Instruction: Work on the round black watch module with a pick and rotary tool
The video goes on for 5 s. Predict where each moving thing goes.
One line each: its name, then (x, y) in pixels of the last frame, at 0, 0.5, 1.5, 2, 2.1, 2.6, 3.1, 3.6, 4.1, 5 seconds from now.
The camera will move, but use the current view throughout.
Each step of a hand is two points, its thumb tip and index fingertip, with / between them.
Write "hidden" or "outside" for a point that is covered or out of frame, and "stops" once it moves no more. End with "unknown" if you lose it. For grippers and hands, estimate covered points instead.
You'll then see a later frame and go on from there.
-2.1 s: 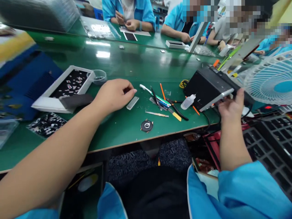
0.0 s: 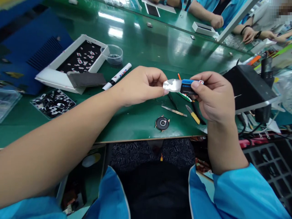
blue and black metal pry pick: (182, 86) (190, 76) (185, 99) (178, 104) (178, 104) (177, 104) (176, 105) (173, 113) (173, 120) (175, 118)
left hand: (167, 92)/(163, 91) (173, 85)/(162, 93) (160, 131)/(159, 119) (154, 126)/(153, 118) (154, 126)/(152, 118) (154, 125)/(150, 120) (154, 125)/(150, 120) (155, 125)/(151, 118) (155, 125)/(153, 120) (156, 125)/(154, 119)
right hand: (188, 80)/(190, 80) (169, 77)/(171, 80) (169, 111)/(171, 109) (167, 115)/(168, 117) (167, 115)/(168, 118) (167, 116)/(169, 118) (167, 116)/(169, 118) (167, 114)/(169, 121) (167, 119)/(166, 123) (167, 117)/(165, 122)

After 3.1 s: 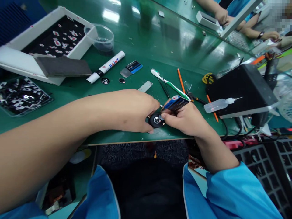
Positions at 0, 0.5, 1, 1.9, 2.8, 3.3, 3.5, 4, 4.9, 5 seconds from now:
blue and black metal pry pick: (174, 105) (170, 113) (171, 121) (173, 120) (174, 108) (175, 108) (175, 110) (173, 117) (178, 106) (177, 106)
left hand: (148, 126)/(144, 120) (149, 126)/(145, 118) (149, 125)/(148, 120) (151, 125)/(148, 119) (152, 125)/(150, 116) (152, 127)/(149, 117) (152, 127)/(152, 117) (152, 123)/(149, 118) (152, 128)/(151, 118) (152, 128)/(152, 117)
right hand: (164, 116)/(165, 118) (164, 115)/(165, 123) (163, 120)/(162, 125) (164, 118)/(161, 124) (163, 115)/(160, 119) (165, 117)/(165, 123) (166, 117)/(166, 123) (164, 118)/(163, 125) (160, 119)/(165, 119) (160, 120)/(165, 120)

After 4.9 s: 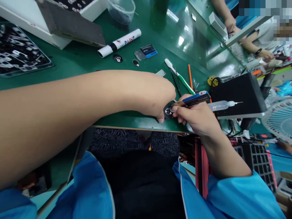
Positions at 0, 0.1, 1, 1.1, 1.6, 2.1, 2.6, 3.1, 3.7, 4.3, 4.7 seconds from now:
blue and black metal pry pick: (192, 100) (191, 99) (191, 99) (190, 100) (190, 103) (189, 96) (189, 96) (187, 108) (183, 115) (191, 104) (192, 101)
left hand: (159, 118)/(157, 109) (159, 118)/(158, 108) (159, 114)/(156, 106) (159, 115)/(156, 106) (163, 115)/(158, 104) (169, 102)/(171, 104) (168, 101)/(171, 106) (159, 113)/(159, 105) (160, 112)/(161, 105) (160, 113)/(158, 105) (159, 112)/(156, 106)
right hand: (171, 110)/(175, 111) (171, 110)/(175, 111) (172, 110)/(175, 111) (173, 110)/(175, 111) (175, 110)/(175, 114) (174, 110)/(170, 110) (176, 108)/(174, 110) (177, 110)/(181, 116) (175, 112)/(178, 118) (174, 109)/(179, 113) (173, 110)/(178, 112)

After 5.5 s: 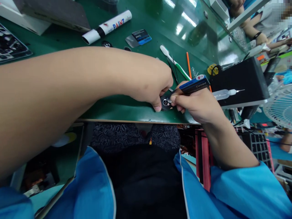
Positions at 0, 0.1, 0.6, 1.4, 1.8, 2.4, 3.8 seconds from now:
blue and black metal pry pick: (190, 86) (189, 86) (187, 82) (187, 82) (187, 83) (188, 85) (183, 83)
left hand: (161, 104)/(156, 100) (165, 105)/(157, 100) (155, 105)/(153, 98) (155, 107)/(151, 100) (156, 107)/(151, 98) (155, 106)/(152, 101) (150, 99)/(147, 97)
right hand: (171, 101)/(173, 102) (171, 101)/(173, 102) (170, 99)/(173, 101) (167, 98)/(172, 99) (165, 97)/(173, 98) (162, 98)/(174, 98) (166, 97)/(172, 99)

